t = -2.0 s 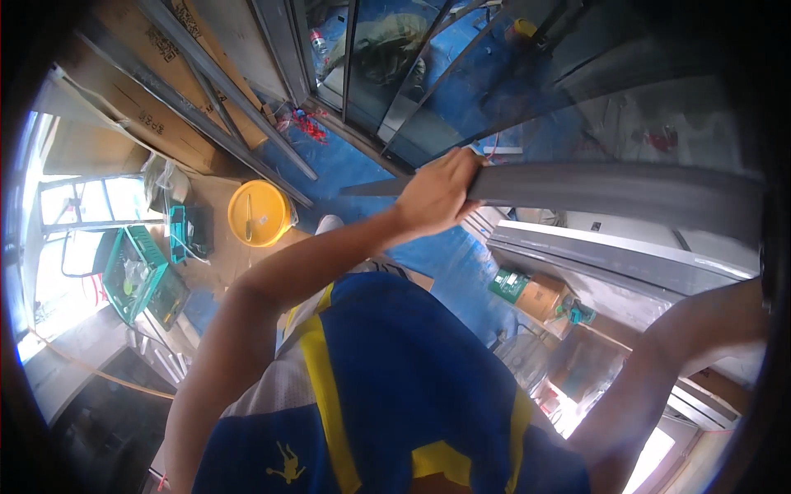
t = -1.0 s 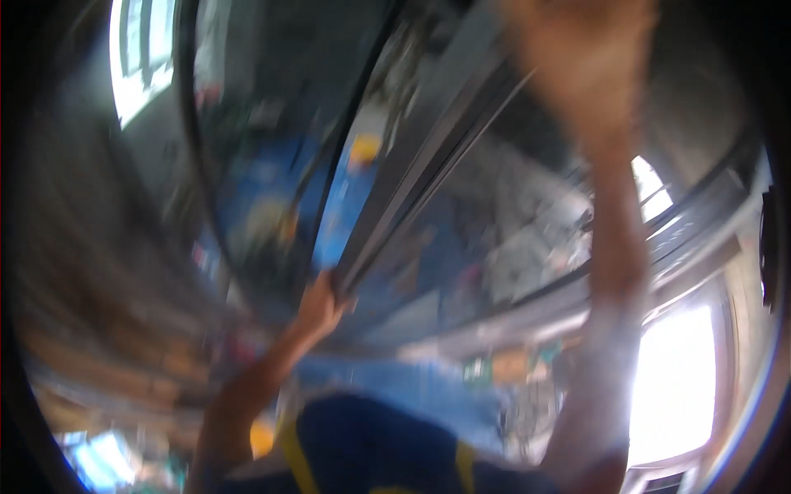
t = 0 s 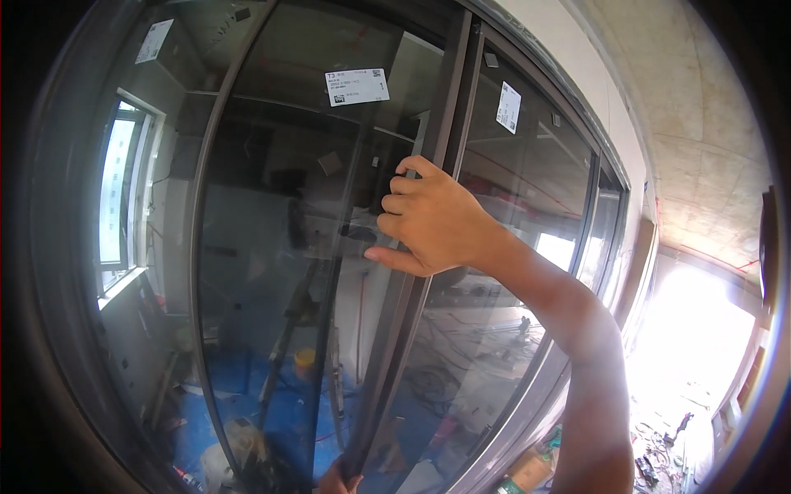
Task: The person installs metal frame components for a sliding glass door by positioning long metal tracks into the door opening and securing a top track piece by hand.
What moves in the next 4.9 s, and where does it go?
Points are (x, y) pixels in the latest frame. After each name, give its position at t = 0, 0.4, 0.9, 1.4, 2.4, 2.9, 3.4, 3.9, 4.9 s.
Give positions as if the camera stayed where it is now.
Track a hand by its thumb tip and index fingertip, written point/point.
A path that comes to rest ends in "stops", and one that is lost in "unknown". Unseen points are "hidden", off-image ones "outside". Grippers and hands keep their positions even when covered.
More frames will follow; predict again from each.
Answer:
long gray metal trim strip: (405, 272) (413, 274) (419, 269) (420, 265) (405, 279) (401, 279) (414, 273) (410, 286) (406, 281)
left hand: (359, 475)/(343, 456) (362, 472)/(347, 454) (362, 473)/(343, 454) (367, 473)/(348, 454) (397, 382)/(367, 389) (392, 380)/(365, 389) (254, 88)/(283, 147) outside/(356, 10) (419, 5)/(418, 33)
right hand: (376, 253)/(406, 231) (387, 253)/(416, 226) (410, 285)/(431, 228) (438, 284)/(425, 229) (429, 284)/(428, 230) (424, 279)/(419, 236) (429, 278)/(426, 236) (427, 275)/(433, 239) (421, 277)/(426, 239)

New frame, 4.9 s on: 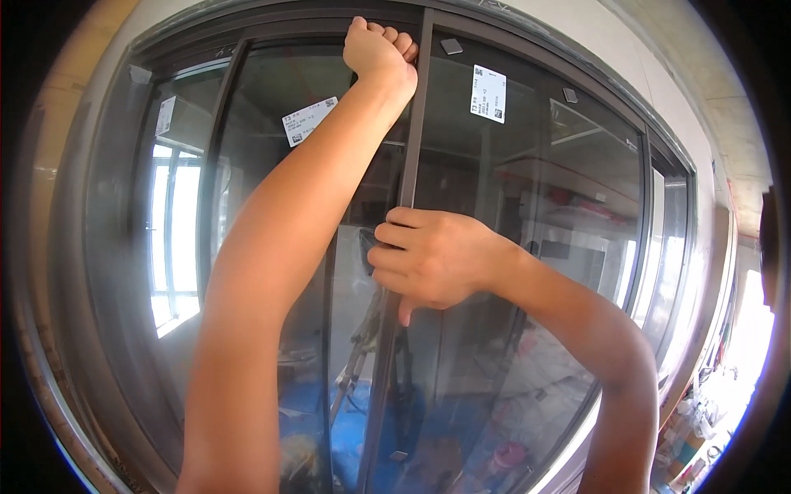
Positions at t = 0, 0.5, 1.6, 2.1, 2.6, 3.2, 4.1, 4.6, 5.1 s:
long gray metal trim strip: (391, 315) (391, 310) (391, 310) (391, 310) (391, 310) (391, 310) (416, 446) (427, 455) (416, 479)
left hand: (363, 18)/(370, 47) (170, 122)/(177, 145) (208, 412)/(200, 326) (208, 448)/(190, 383) (313, 483)/(274, 413) (324, 492)/(335, 479) outside outside outside
right hand: (408, 310)/(408, 268) (418, 319)/(451, 251) (504, 362)/(517, 298) (619, 387)/(596, 390) (612, 390)/(595, 393) (610, 400)/(589, 406) (322, 457)/(338, 455) outside outside

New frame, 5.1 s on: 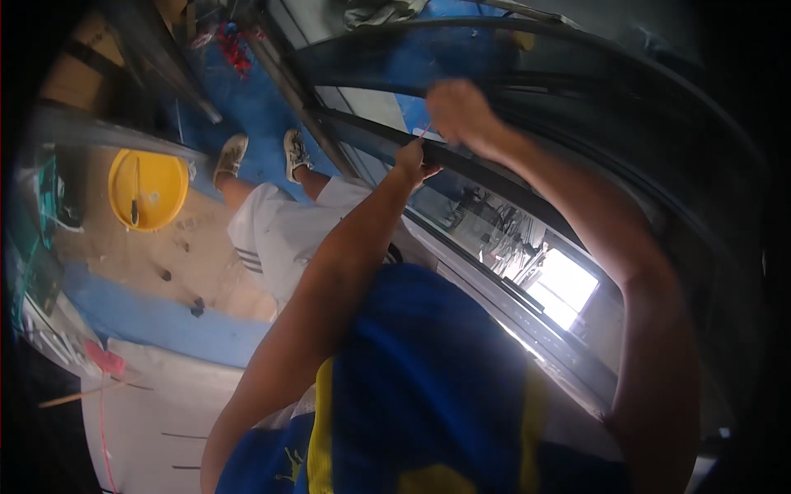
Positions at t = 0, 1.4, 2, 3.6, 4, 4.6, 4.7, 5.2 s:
long gray metal trim strip: (531, 204) (518, 202) (525, 215) (581, 227) (581, 227) (701, 283) (703, 284) (731, 276)
front sliding glass door panel: (507, 241) (507, 241) (507, 241) (507, 241) (507, 241) (615, 258) (610, 252) (629, 265)
left hand: (422, 138)/(431, 144) (443, 148)/(451, 163) (455, 166)/(465, 167) (330, 78)/(340, 109) (741, 246)/(747, 275) (667, 391)/(706, 331) (655, 390)/(699, 328) (657, 329)/(685, 332)
right hand: (427, 109)/(434, 123) (346, 108)/(350, 108) (314, 92)/(319, 91) (427, 213)/(436, 218) (481, 301)/(472, 298) (547, 323)/(557, 310) (542, 313)/(550, 302) (542, 344)/(545, 327)

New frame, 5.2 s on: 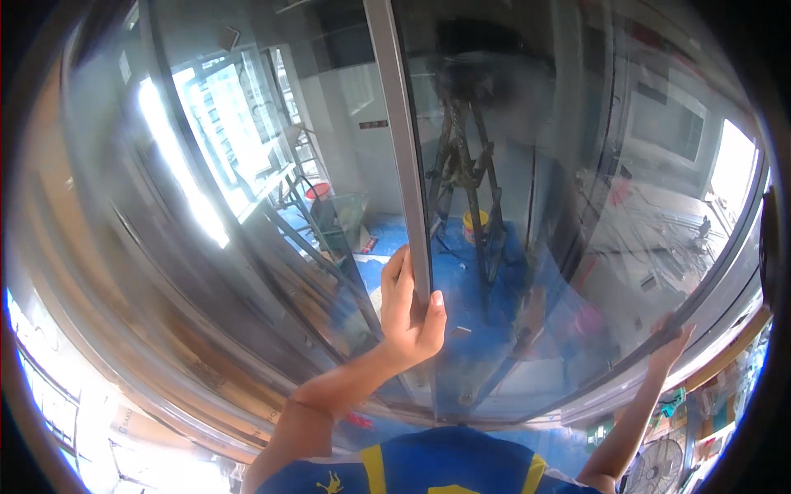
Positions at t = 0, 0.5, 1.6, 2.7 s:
long gray metal trim strip: (403, 136) (373, 91) (354, 99) (354, 99)
front sliding glass door panel: (581, 198) (557, 136) (550, 140) (431, 140)
second sliding glass door panel: (297, 154) (297, 154) (313, 109) (352, 152)
left hand: (439, 291)/(413, 249) (430, 291)/(408, 251) (270, 266)/(234, 247) (248, 358)/(217, 353)
right hand: (691, 322)/(669, 317) (674, 320)/(658, 320) (669, 319)/(664, 324) (535, 302)/(556, 286)

